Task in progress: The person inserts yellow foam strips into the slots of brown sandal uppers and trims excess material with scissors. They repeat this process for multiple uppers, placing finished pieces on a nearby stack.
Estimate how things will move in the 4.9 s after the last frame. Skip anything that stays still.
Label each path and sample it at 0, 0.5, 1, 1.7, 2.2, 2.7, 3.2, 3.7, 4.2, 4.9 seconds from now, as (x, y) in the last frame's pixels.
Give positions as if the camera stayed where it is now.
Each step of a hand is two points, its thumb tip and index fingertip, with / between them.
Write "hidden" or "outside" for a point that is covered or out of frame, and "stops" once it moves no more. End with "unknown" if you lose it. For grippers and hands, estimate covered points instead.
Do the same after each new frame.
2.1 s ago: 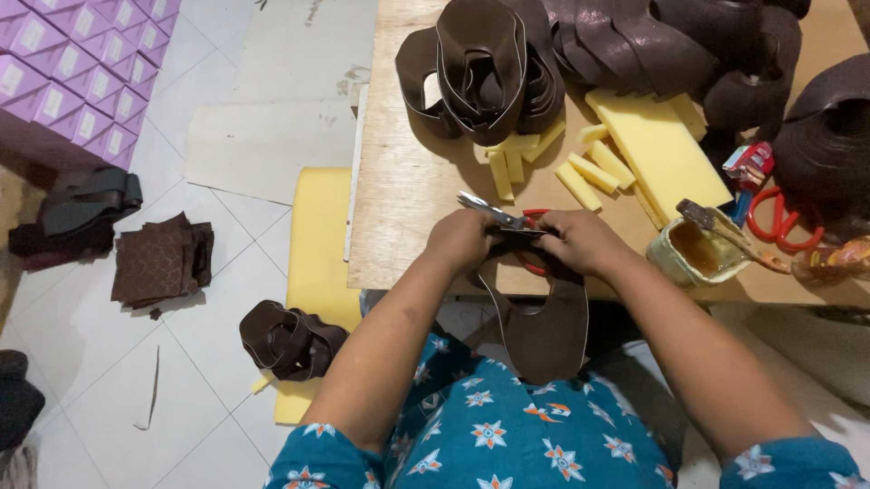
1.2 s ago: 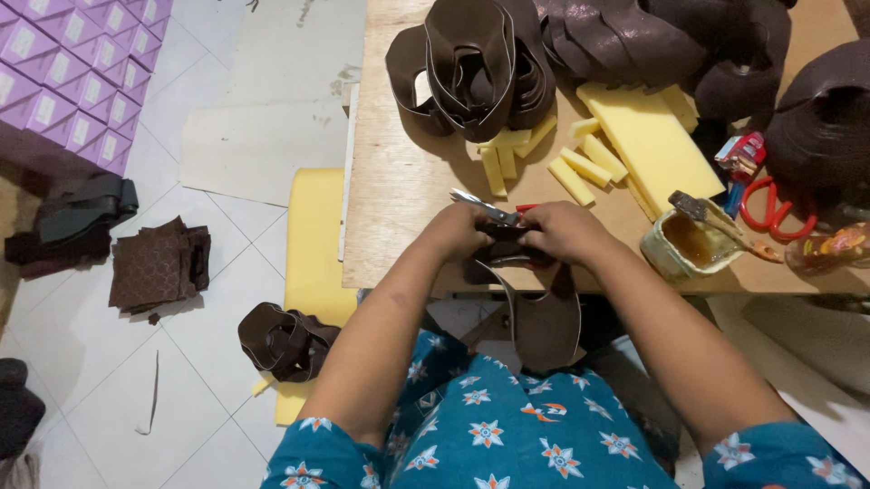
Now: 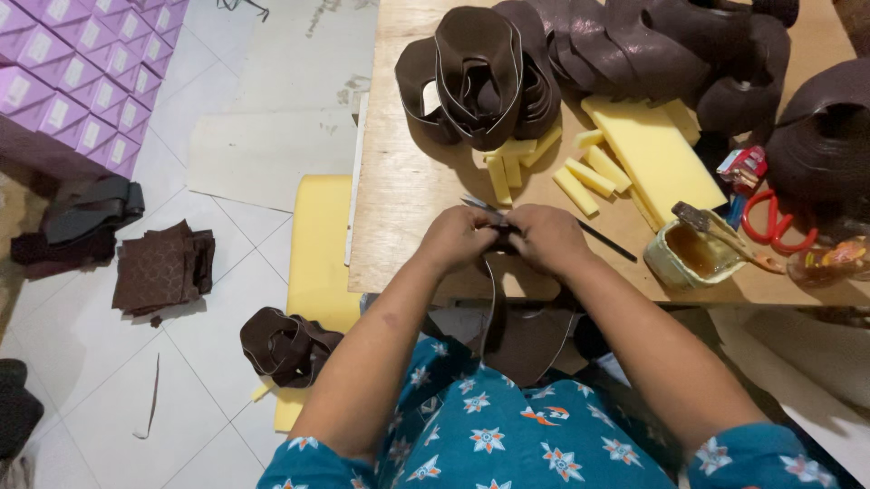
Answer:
brown leather sandal upper: (525, 312) (524, 171) (517, 216) (527, 201) (522, 207) (532, 222) (551, 213) (536, 217) (540, 189) (493, 204)
left hand: (494, 235)/(495, 232) (493, 221)/(497, 207) (484, 223)/(485, 212) (485, 222)/(484, 213) (483, 240)/(478, 231) (503, 262)/(490, 243) (513, 257)/(502, 241) (492, 269)/(481, 236) (469, 249)/(469, 253) (477, 255)/(483, 238)
right hand: (510, 239)/(508, 226) (537, 201)/(535, 193) (528, 221)/(520, 217) (514, 229)/(507, 213) (499, 234)/(498, 220) (511, 259)/(502, 258) (532, 262)/(520, 255) (525, 260)/(515, 252) (541, 251)/(528, 257) (529, 257)/(528, 235)

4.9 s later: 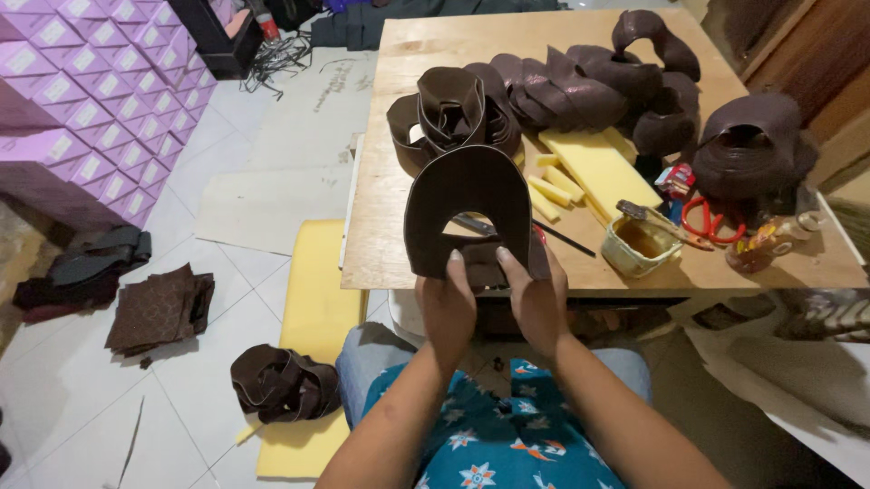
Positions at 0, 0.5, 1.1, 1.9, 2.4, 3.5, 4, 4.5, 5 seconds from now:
brown leather sandal upper: (470, 211) (526, 272) (475, 276) (558, 272) (503, 234) (500, 288) (504, 248) (526, 256) (515, 266)
left hand: (458, 255)/(463, 243) (480, 275)/(479, 245) (456, 268)/(461, 257) (485, 280)/(481, 266) (450, 270)/(441, 255) (483, 258)/(479, 265) (477, 261)/(475, 256) (463, 263)/(462, 261) (465, 258)/(471, 255)
right hand: (505, 256)/(503, 238) (516, 252)/(507, 245) (511, 300)/(501, 269) (503, 256)/(488, 258) (514, 270)/(502, 263) (506, 259)/(506, 232) (511, 247)/(503, 235) (518, 250)/(509, 254) (503, 252)/(499, 257)

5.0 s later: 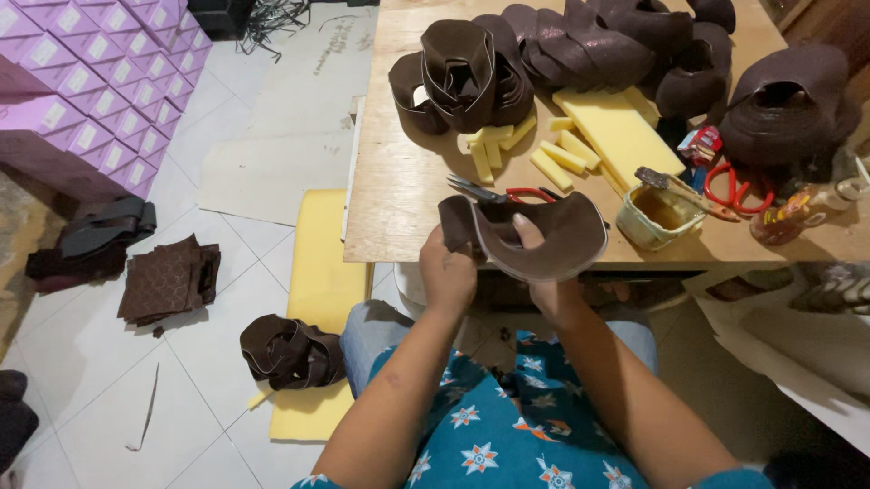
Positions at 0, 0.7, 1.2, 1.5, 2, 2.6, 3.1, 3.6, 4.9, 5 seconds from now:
brown leather sandal upper: (523, 238) (499, 211) (437, 269) (453, 287) (437, 281) (465, 300) (503, 304) (465, 301) (445, 289) (461, 293)
left hand: (471, 230)/(477, 227) (469, 222)/(480, 231) (458, 216)/(462, 208) (474, 215)/(481, 218) (476, 224)/(482, 228) (478, 226)/(473, 223) (491, 244)/(469, 230) (473, 232)/(477, 227) (477, 230)/(477, 233) (474, 223)/(471, 215)
right hand: (511, 224)/(506, 229) (508, 212)/(510, 213) (529, 209)/(512, 207) (499, 236)/(504, 230) (490, 254)/(494, 244) (495, 247)/(501, 238) (493, 246)/(496, 249) (484, 247)/(495, 239) (490, 258)/(493, 248) (493, 251)/(495, 243)

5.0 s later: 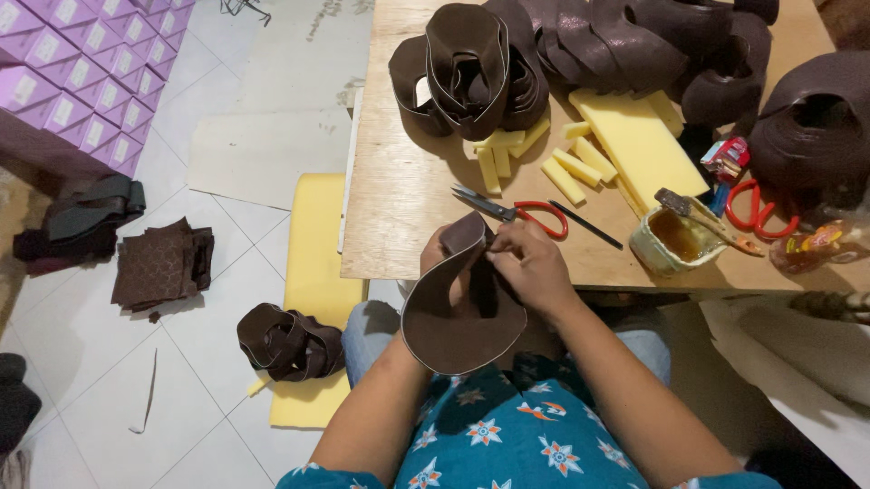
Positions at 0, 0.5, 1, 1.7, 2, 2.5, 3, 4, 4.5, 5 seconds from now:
brown leather sandal upper: (462, 302) (594, 247) (514, 200) (499, 184) (483, 183) (521, 190) (518, 192) (501, 190) (510, 193) (511, 208)
left hand: (478, 234)/(475, 223) (495, 247)/(482, 209) (489, 248)/(460, 206) (455, 215)/(440, 179) (470, 206)/(465, 196) (472, 197)/(474, 202) (483, 209)/(486, 205) (469, 207)/(470, 209) (463, 217)/(468, 220) (461, 219)/(472, 220)
right hand: (496, 258)/(498, 249) (519, 217)/(519, 219) (519, 232)/(520, 224) (510, 218)/(513, 218) (514, 202)/(523, 202) (501, 214)/(499, 200) (499, 225)/(495, 199) (501, 234)/(499, 242) (488, 243)/(484, 232) (495, 248)/(491, 235)

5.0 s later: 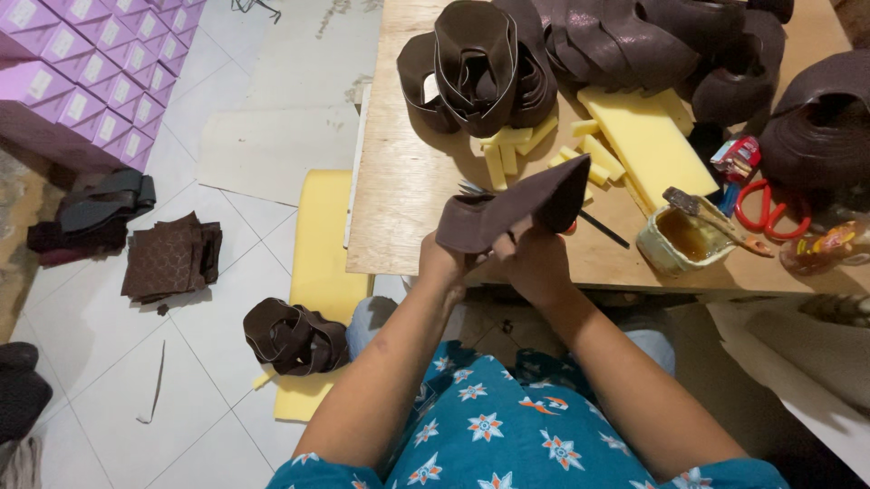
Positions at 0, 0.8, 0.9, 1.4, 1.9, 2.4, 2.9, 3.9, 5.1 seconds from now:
brown leather sandal upper: (517, 206) (496, 213) (493, 201) (495, 213) (478, 152) (473, 163) (541, 177) (542, 204) (313, 204)
left hand: (467, 216)/(477, 218) (464, 214)/(480, 205) (461, 212)/(473, 207) (493, 219)/(494, 220) (482, 212)/(488, 218) (485, 219)/(488, 214) (475, 207)/(477, 217) (496, 221)/(492, 207) (355, 258)/(355, 269)
right hand: (500, 246)/(496, 233) (484, 261)/(485, 249) (490, 260)/(483, 256) (507, 229)/(505, 238) (525, 221)/(518, 231) (517, 218)/(514, 217) (520, 225)/(515, 214) (517, 226)/(517, 208) (513, 232)/(513, 210)

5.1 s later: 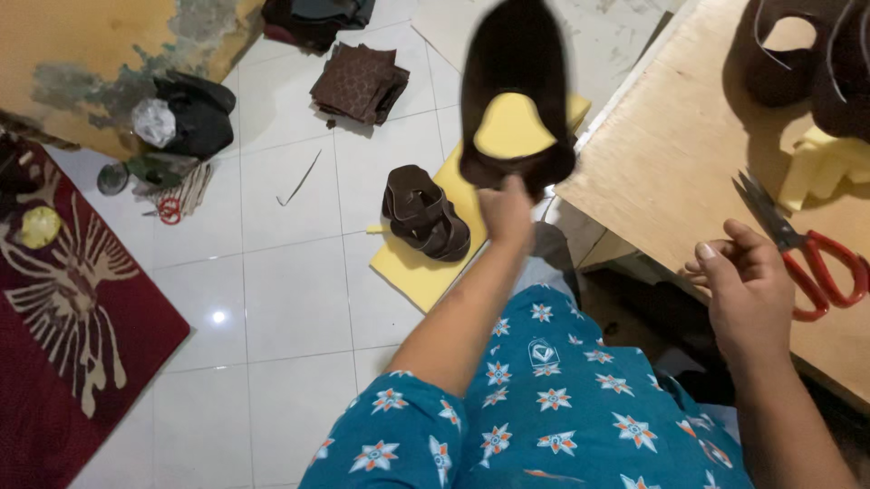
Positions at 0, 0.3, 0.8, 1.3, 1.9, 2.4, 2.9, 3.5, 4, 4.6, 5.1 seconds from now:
brown leather sandal upper: (517, 92) (421, 154) (410, 184) stops
brown leather sandal upper: hidden hidden hidden outside outside outside outside (758, 151) (661, 196) (660, 197) (602, 219)
left hand: (513, 171)/(504, 181) (420, 178)/(413, 196) (485, 183)/(483, 179) (660, 198)/(655, 192) (640, 192)/(628, 192) (604, 203)/(598, 198) (610, 200)/(602, 197) (650, 168)/(653, 162) (658, 275)/(641, 270) (696, 265)/(697, 258) (688, 278)/(679, 255)
right hand: (709, 250)/(724, 226) (707, 240)/(719, 219) (726, 250)/(736, 235) (732, 246)/(743, 235) outside outside outside outside/(825, 250) (739, 246)/(730, 250) (706, 276)/(753, 266) (707, 268)/(713, 264)

